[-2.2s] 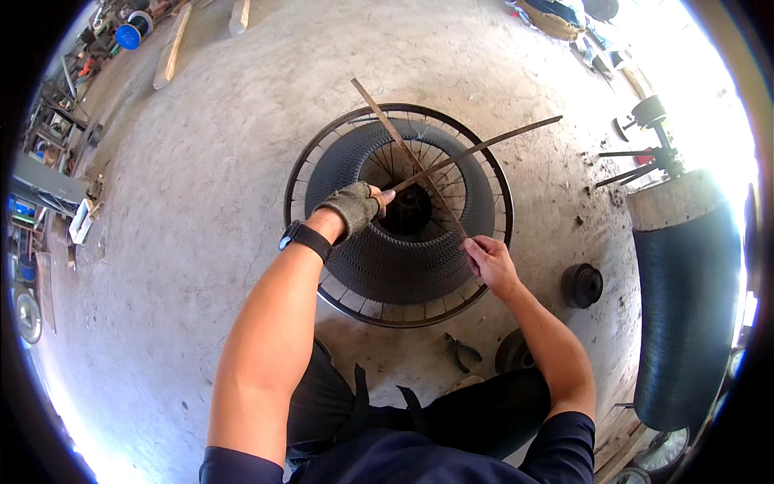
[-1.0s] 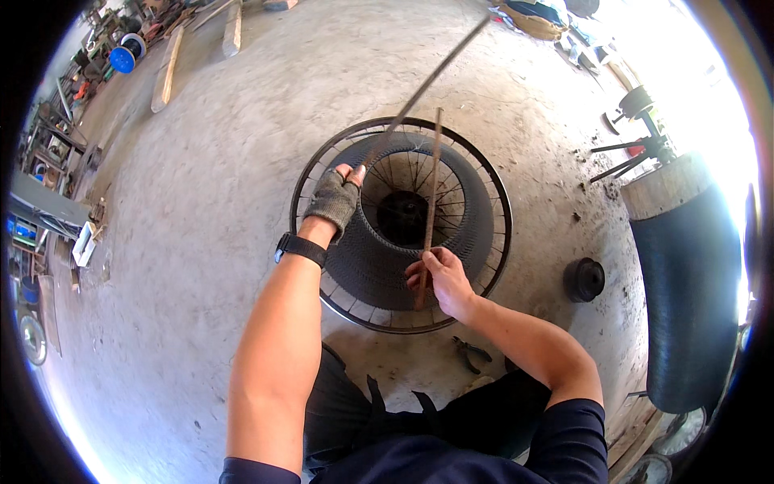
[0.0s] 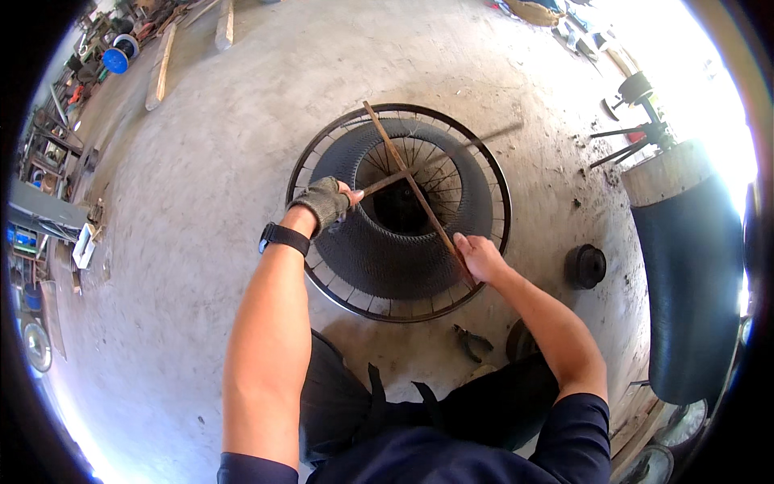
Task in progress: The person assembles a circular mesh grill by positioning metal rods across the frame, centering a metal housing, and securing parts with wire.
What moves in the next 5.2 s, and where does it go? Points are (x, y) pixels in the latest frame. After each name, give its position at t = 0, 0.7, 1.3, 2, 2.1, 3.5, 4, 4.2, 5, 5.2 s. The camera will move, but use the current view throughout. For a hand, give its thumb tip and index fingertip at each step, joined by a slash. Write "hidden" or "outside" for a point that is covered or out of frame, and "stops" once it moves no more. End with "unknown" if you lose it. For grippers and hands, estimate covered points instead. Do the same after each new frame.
rusty flat metal rod: (417, 191) (438, 253) stops
rusty flat metal rod: (417, 167) (407, 182) (337, 230) stops
large grooved metal pulley: (521, 344) (521, 344) (521, 344) (521, 344) (521, 344) (391, 202) (376, 180) (384, 181) (410, 179) (410, 179)
left hand: (360, 193)/(346, 209) (350, 213)/(342, 228) (336, 199)/(323, 211) (329, 180)/(318, 183) (337, 176)/(324, 177) (466, 411)/(466, 395) (461, 398)/(464, 384) (463, 402)/(466, 387) (448, 393)/(445, 377) (451, 399)/(448, 383)
right hand: (456, 234)/(462, 255) (473, 231)/(478, 251) (487, 244)/(499, 251) (514, 353)/(526, 344) (514, 351)/(526, 341) (450, 235)/(423, 198) (416, 215)/(386, 186) (424, 220)/(393, 189) (516, 198)/(520, 201) (511, 214)/(514, 223)

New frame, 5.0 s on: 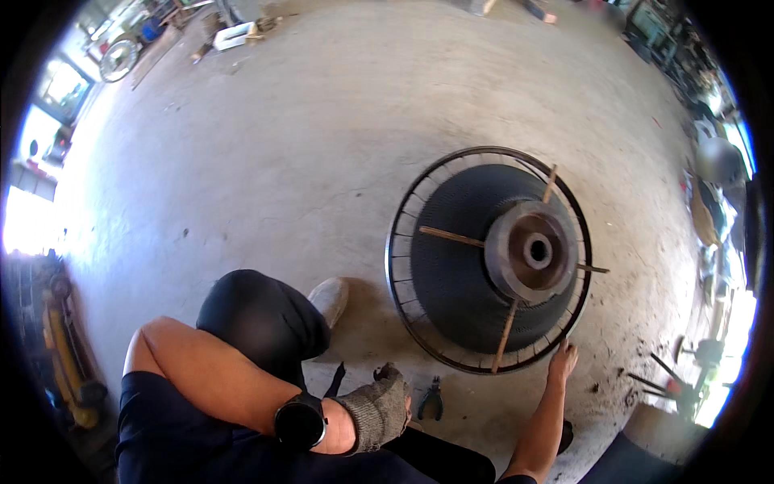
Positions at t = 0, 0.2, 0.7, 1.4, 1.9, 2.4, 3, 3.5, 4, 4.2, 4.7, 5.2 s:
left hand: (383, 424)/(393, 410) (378, 430)/(388, 416) (379, 424)/(392, 410) (394, 399)/(405, 391) (473, 349)/(487, 319) (467, 339)/(476, 302) (445, 346)/(468, 310) (443, 345)/(469, 313) (443, 346)/(470, 315) (443, 348)/(469, 316) (434, 353)/(461, 329) (439, 343)/(462, 330)
right hand: (563, 334)/(562, 339) (547, 342)/(541, 350) (513, 360)/(508, 365) (486, 394)/(489, 395) (501, 361)/(510, 355) (491, 308)/(504, 293) (491, 296)/(493, 292) (504, 303)/(504, 301) (490, 296)/(497, 295) (484, 299)/(498, 295) (484, 295)/(497, 300) (492, 307)/(498, 300)

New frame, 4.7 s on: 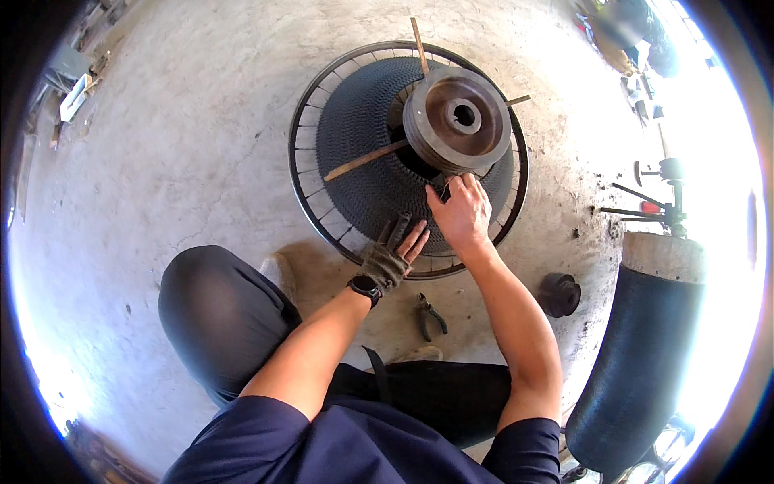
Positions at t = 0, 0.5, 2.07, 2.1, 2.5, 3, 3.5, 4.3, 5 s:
left hand: (412, 269)/(427, 233) (413, 256)/(428, 233) (412, 253)/(428, 232) (412, 253)/(428, 232) (412, 253)/(428, 232) (410, 253)/(427, 232) (412, 252)/(428, 232) (413, 254)/(429, 230) (419, 200)/(422, 181)
right hand: (435, 190)/(450, 189) (449, 198)/(452, 189) (443, 201)/(445, 196) (443, 201)/(445, 195) (460, 192)/(461, 187) (451, 185)/(453, 182) (448, 186)/(449, 181) (434, 188)/(447, 186) (441, 188)/(444, 183)

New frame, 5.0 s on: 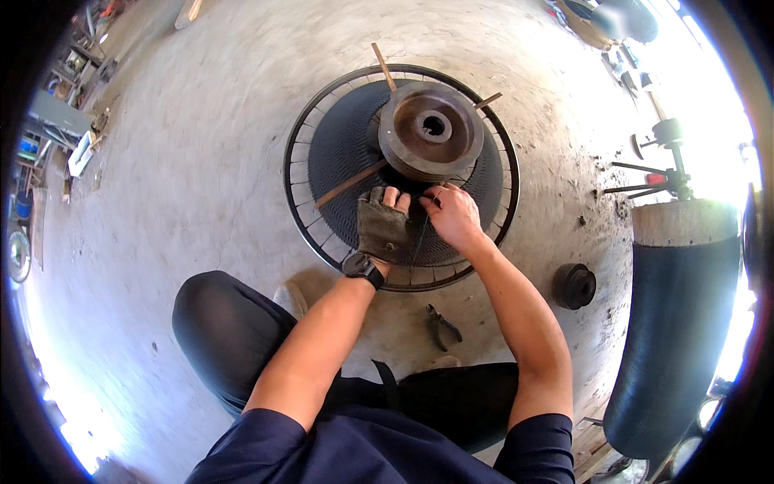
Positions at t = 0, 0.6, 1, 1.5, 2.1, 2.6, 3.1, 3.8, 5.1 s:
thin tie wire: (427, 212) (424, 199) (421, 198) (417, 197) (422, 206) (426, 213) (431, 207) (437, 198) (415, 282)
left hand: (407, 214)/(406, 196) (399, 195)/(401, 186) (387, 171)/(388, 163) (398, 226)/(407, 198) (405, 220)/(407, 188) (407, 218)/(398, 187) (416, 204)/(392, 180) (388, 269)/(410, 251) (391, 261)/(413, 250)
right hand: (426, 200)/(430, 195) (428, 200)/(426, 200) (426, 200)/(424, 200) (424, 198)/(423, 199) (421, 201)/(421, 199) (428, 210)/(427, 207) (446, 270)/(453, 267) (452, 255)/(450, 251) (406, 308)/(394, 309)

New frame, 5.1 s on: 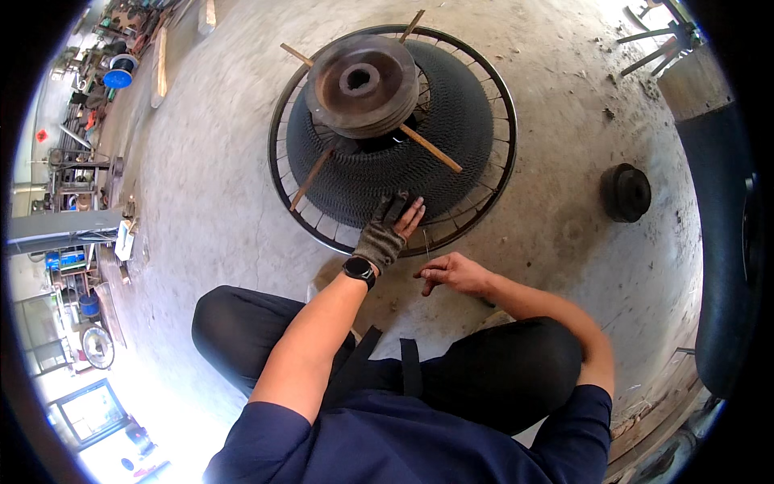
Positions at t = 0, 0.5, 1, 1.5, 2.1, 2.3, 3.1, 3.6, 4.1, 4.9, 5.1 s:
thin tie wire: (426, 242) (437, 293) (472, 280) hidden hidden hidden hidden hidden hidden hidden hidden
left hand: (404, 228)/(421, 208) (412, 221)/(430, 202) (422, 214)/(440, 191) (425, 212)/(448, 191) (430, 218)/(451, 197) (431, 226)/(447, 204) (442, 255)/(452, 234) (453, 258)/(469, 235) (438, 250)/(453, 226) (517, 221)/(529, 198) (539, 215)/(545, 194)
right hand: (425, 272)/(416, 276) (498, 298)/(484, 306) (546, 285)/(534, 280) (655, 333)/(654, 315) (554, 389)/(565, 391) (527, 276)/(531, 267) (491, 247)/(485, 246) (525, 237)/(515, 239) (567, 203)/(558, 211) (480, 251)/(480, 235) (505, 233)/(501, 217)

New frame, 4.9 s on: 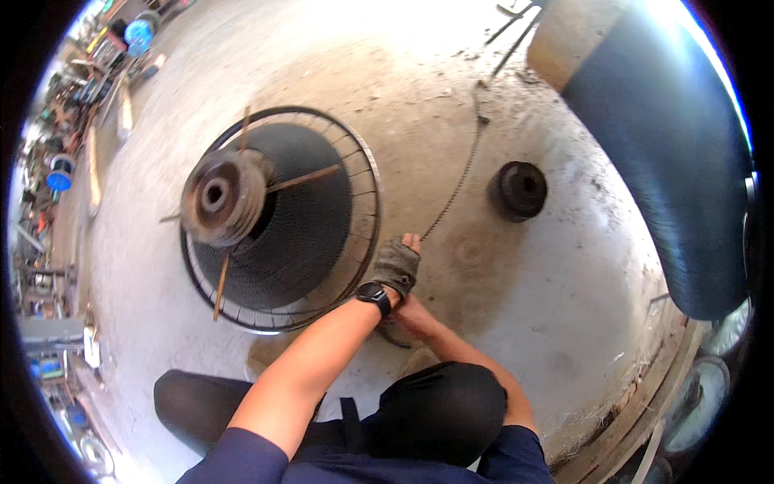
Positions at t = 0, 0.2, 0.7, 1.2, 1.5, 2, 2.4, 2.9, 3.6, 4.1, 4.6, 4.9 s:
coil of dark mesh-like metal strip: (271, 215) (277, 213) (276, 212) (272, 211) (276, 210) (280, 203) (282, 201) (282, 203) (288, 193) (294, 190) (284, 200) (284, 200)
left hand: (414, 260)/(420, 234) (436, 248)/(438, 225) (408, 294)/(401, 253) (384, 300)/(382, 267) (387, 290)/(389, 260) (391, 288)/(396, 258) (410, 271)/(419, 247) (424, 231)/(431, 208) (451, 217)/(457, 201) (475, 229)/(476, 210) (363, 330)/(364, 334) (284, 334)/(295, 338)
right hand: (383, 299)/(383, 283) (402, 275)/(400, 261) (446, 234)/(440, 249) (494, 199)/(491, 211) (514, 183)/(514, 194) (544, 167)/(545, 177) (560, 156)/(560, 164) (564, 152)/(565, 158) (551, 181)/(557, 176) (497, 254)/(501, 244) (445, 201)/(447, 189) (387, 214)/(398, 217)

